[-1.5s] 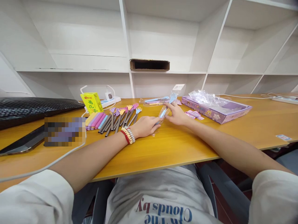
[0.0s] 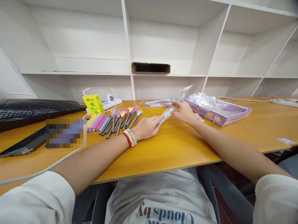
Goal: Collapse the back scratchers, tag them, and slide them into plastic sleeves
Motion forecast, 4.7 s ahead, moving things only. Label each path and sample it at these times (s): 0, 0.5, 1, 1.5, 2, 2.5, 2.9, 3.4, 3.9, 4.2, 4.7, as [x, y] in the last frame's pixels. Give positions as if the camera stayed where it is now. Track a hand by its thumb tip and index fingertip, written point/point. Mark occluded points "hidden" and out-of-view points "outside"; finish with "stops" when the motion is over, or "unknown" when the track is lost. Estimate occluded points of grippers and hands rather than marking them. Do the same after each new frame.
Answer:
blue back scratcher in clear plastic sleeve: [172, 109] [174, 106] [172, 109] [171, 112] [170, 113] [171, 114] [170, 115] [170, 116] [170, 113] [168, 108] [168, 106]
left hand: [160, 125]/[165, 118] [160, 120]/[155, 125] [159, 121]/[160, 115] [155, 120]/[156, 116] [153, 119]/[152, 116] [155, 119]/[154, 119] [155, 122]/[154, 120] [156, 125]/[154, 124] [157, 116]/[154, 118] [155, 113]/[152, 116] [154, 111]/[152, 112]
right hand: [173, 110]/[172, 105] [176, 106]/[176, 102] [174, 110]/[175, 107] [173, 114]/[174, 112] [171, 115]/[173, 114] [172, 117]/[173, 115] [172, 117]/[173, 116] [173, 117]/[173, 116] [170, 117]/[173, 117] [169, 110]/[171, 109] [179, 104]/[178, 101]

